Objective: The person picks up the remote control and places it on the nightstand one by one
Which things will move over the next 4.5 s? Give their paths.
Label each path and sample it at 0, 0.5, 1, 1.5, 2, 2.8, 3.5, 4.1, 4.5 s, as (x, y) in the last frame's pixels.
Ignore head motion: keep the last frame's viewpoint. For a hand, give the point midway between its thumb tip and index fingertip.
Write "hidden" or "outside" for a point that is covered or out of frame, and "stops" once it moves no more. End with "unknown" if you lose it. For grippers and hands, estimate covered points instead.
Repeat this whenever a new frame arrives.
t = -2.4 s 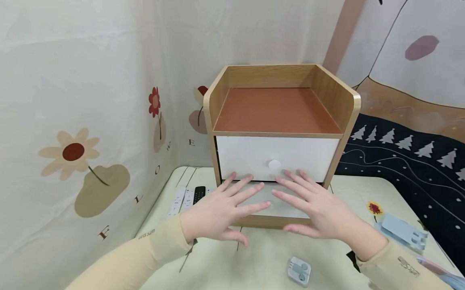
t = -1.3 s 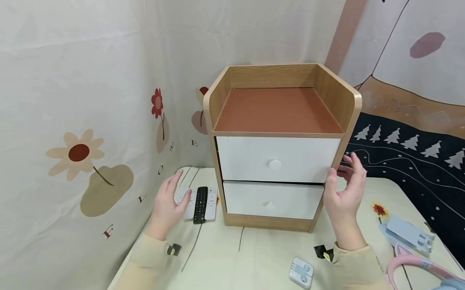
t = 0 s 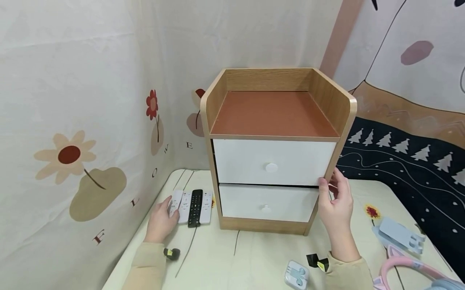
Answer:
long white remote control: (175, 202) (176, 203) (175, 203) (175, 196) (175, 158) (240, 110) (273, 118) (284, 114) (294, 112)
left hand: (166, 204) (166, 208) (165, 211) (166, 201) (169, 167) (227, 126) (262, 125) (272, 123) (280, 119)

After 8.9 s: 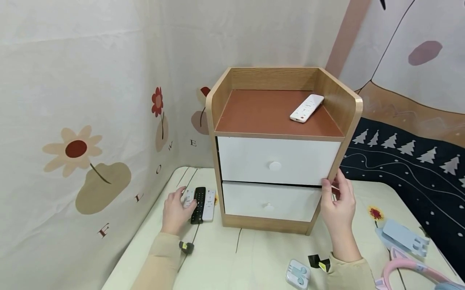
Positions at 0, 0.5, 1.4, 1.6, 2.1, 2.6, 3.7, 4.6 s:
white remote control: (188, 199) (188, 201) (187, 201) (187, 201) (186, 200) (190, 182) (232, 141) (278, 111)
left hand: (183, 194) (182, 200) (180, 205) (181, 205) (178, 202) (184, 187) (219, 156) (264, 120)

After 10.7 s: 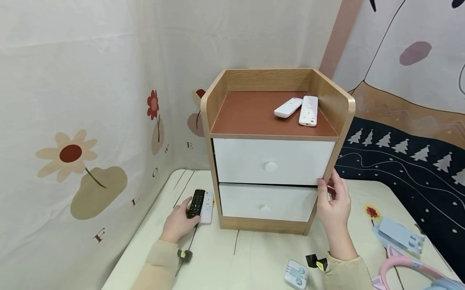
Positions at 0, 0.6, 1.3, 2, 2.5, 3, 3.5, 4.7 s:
black remote control: (195, 205) (196, 204) (194, 202) (190, 184) (185, 149) (196, 119) (254, 112) (263, 107)
left hand: (187, 208) (188, 211) (185, 209) (181, 190) (176, 158) (188, 133) (241, 125) (253, 114)

